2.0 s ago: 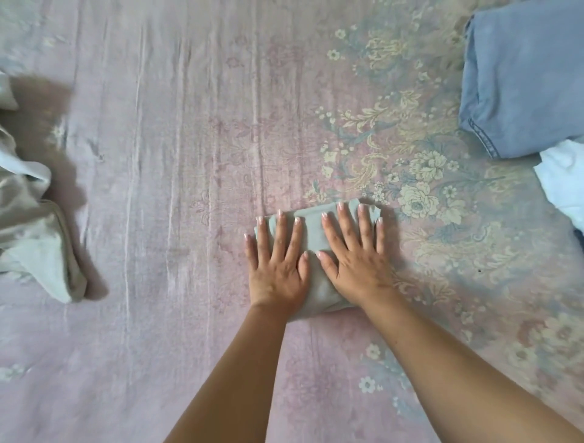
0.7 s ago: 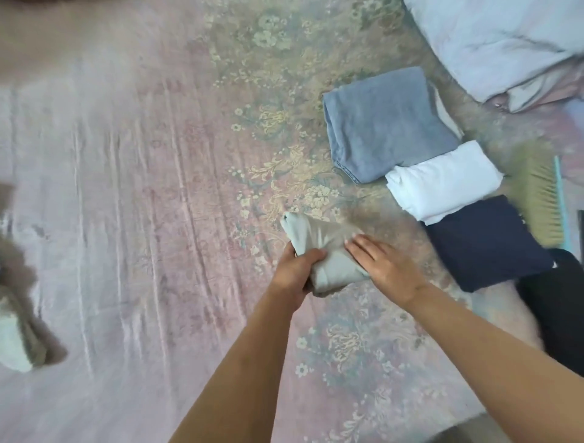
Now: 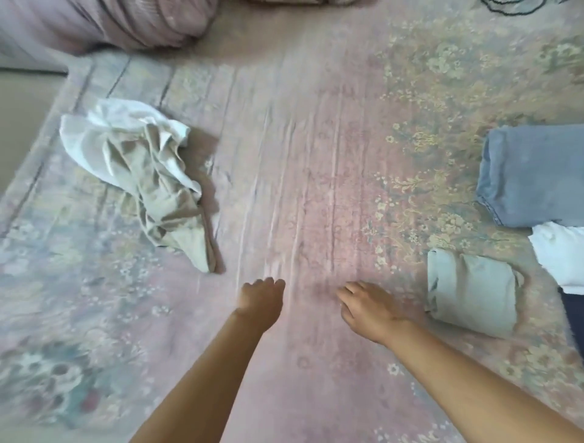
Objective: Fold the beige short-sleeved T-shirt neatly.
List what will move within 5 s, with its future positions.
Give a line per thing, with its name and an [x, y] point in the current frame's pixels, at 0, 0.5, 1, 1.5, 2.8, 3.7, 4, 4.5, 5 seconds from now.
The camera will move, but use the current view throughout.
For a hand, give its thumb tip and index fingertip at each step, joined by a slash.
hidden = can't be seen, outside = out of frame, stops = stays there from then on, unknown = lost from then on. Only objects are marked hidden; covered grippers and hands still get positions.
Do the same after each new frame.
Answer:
beige short-sleeved T-shirt: [164, 194] [164, 194] [159, 185] [160, 209] [241, 220] hidden hidden hidden hidden
left hand: [272, 289]/[273, 282] [127, 284]/[98, 242] [147, 288]/[111, 258] [151, 297]/[129, 265] [206, 192]/[160, 57] unknown
right hand: [339, 312]/[338, 304] [180, 257]/[174, 238] [177, 235]/[182, 231] [212, 249]/[198, 251] [179, 137]/[204, 158] unknown

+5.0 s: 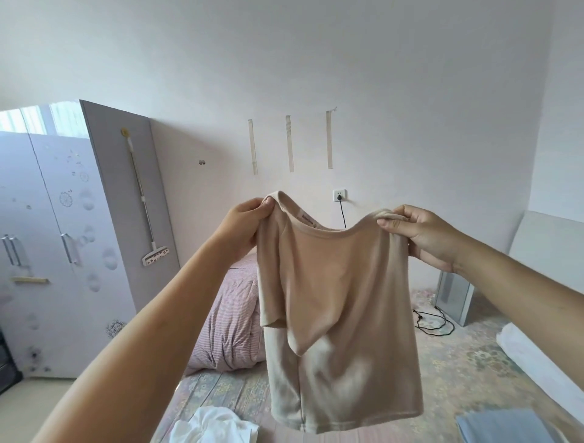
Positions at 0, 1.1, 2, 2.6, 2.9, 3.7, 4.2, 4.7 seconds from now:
beige short-sleeved T-shirt: [338, 315] [354, 335] [388, 360] [383, 342] [361, 330] [372, 323] [358, 325] [371, 292]
left hand: [275, 200]/[283, 206] [306, 247]/[310, 262] [372, 327]/[369, 294] [279, 262]/[296, 260] [298, 236]/[307, 229] [288, 230]/[296, 223] [289, 213]/[307, 218] [300, 227]/[292, 228]
right hand: [375, 225]/[382, 221] [330, 202]/[338, 208] [388, 223]/[396, 222] [424, 249]/[456, 244] [425, 244]/[427, 248] [420, 232]/[421, 229] [434, 208]/[442, 213] [452, 156]/[443, 172]

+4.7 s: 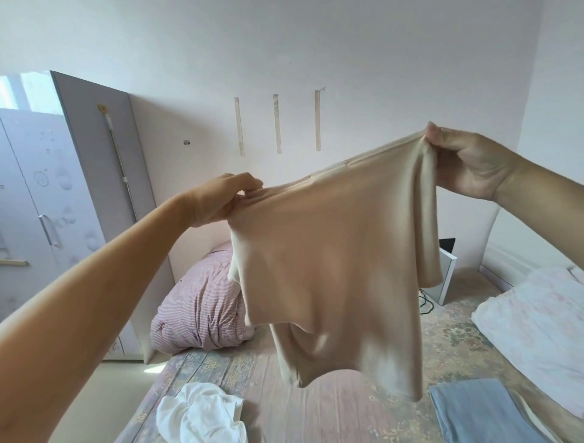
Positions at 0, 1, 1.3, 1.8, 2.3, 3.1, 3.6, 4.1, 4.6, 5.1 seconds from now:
beige short-sleeved T-shirt: [339, 265] [319, 276] [339, 274] [341, 297] [309, 317] [313, 292] [308, 321] [313, 367] outside outside
left hand: [270, 201]/[264, 202] [266, 205]/[258, 208] [249, 216]/[259, 205] [252, 239]/[249, 239] [268, 277]/[268, 281] [256, 270]/[257, 272] [258, 293]/[259, 292] [268, 373]/[276, 369] outside outside
right hand: [421, 128]/[414, 146] [401, 219]/[411, 224] [397, 193]/[391, 196] [385, 223]/[393, 222] [361, 272]/[367, 274] [346, 270]/[348, 273] [346, 288]/[343, 285] [353, 377]/[354, 376] outside outside

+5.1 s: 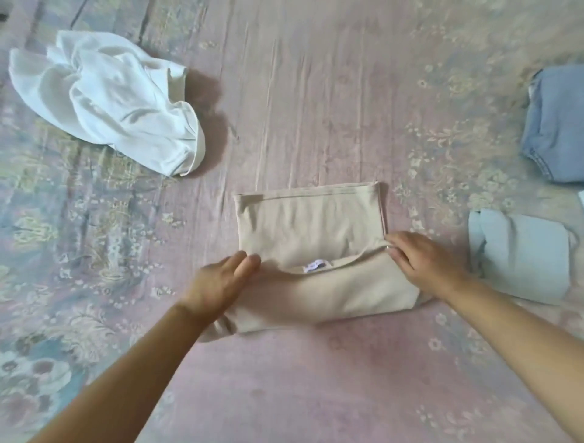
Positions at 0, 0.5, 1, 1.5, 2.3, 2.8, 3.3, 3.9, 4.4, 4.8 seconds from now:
beige short-sleeved T-shirt: [315, 260] [307, 237] [308, 236] [324, 227] [313, 261] [312, 261] [318, 260] [316, 259] [320, 271] [330, 240]
left hand: [246, 265]/[251, 249] [253, 201]/[244, 180] [236, 274]/[255, 258] [212, 250]/[218, 247] [211, 237]/[216, 248] [228, 218]/[234, 231] [244, 215]/[244, 229] [227, 232]/[231, 225] [240, 268]/[236, 283] [170, 232]/[175, 238]
right hand: [386, 239]/[386, 235] [356, 197]/[358, 174] [382, 257]/[366, 243] [433, 236]/[419, 226] [396, 229]/[391, 227] [373, 196]/[377, 206] [370, 201]/[376, 207] [395, 211]/[393, 211] [388, 257]/[394, 266] [473, 194]/[467, 203]

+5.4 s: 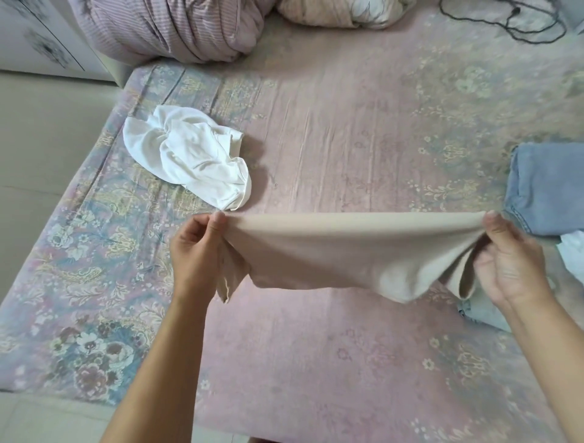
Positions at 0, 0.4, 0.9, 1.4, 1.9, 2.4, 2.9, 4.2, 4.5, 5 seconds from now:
beige short-sleeved T-shirt: [351, 251] [343, 293] [318, 285] [320, 285] [317, 291] [331, 288] [336, 293] [322, 294] [327, 291] [328, 291]
left hand: [221, 212]/[227, 229] [233, 269]/[234, 251] [252, 292]/[246, 276] [256, 306]/[255, 310] [236, 290]/[230, 295] [306, 306]/[300, 286] [306, 306]/[303, 282] [352, 255]/[349, 252] [367, 271]/[372, 249] [369, 260]/[372, 260]
right hand: [479, 216]/[477, 225] [441, 266]/[443, 258] [374, 289]/[385, 277] [386, 310]/[388, 318] [312, 329]/[313, 305] [323, 317]/[323, 298] [367, 302]/[377, 287] [362, 315]/[361, 294] [380, 262]/[383, 259] [385, 260]/[381, 259]

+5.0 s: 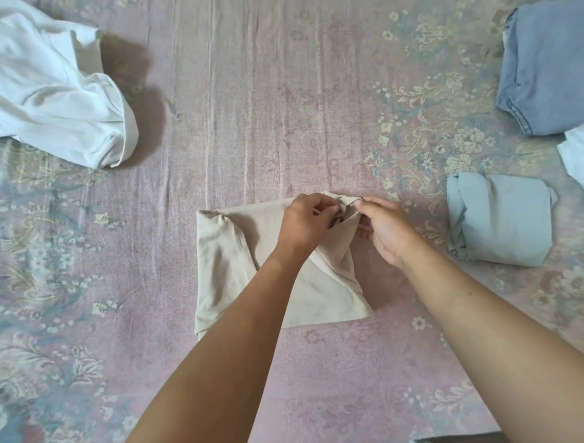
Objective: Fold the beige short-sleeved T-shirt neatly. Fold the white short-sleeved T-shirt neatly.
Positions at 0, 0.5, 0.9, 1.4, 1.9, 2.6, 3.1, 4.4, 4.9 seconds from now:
beige short-sleeved T-shirt: [281, 262] [284, 263] [274, 265] [274, 265] [272, 268] [278, 267] [307, 263] [310, 256] [230, 263]
left hand: [332, 208]/[335, 207] [297, 196]/[301, 205] [309, 213]/[300, 226] [307, 208]/[299, 201] [236, 263]/[233, 228] [213, 226]/[224, 232] [307, 207]/[300, 195] [237, 251]/[244, 230] [39, 266]/[10, 237]
right hand: [354, 203]/[348, 203] [339, 226]/[337, 216] [342, 297]/[337, 268] [346, 317]/[336, 282] [294, 292]/[305, 258] [223, 319]/[223, 301] [346, 285]/[345, 301] [316, 277]/[318, 249] [83, 206]/[88, 195]

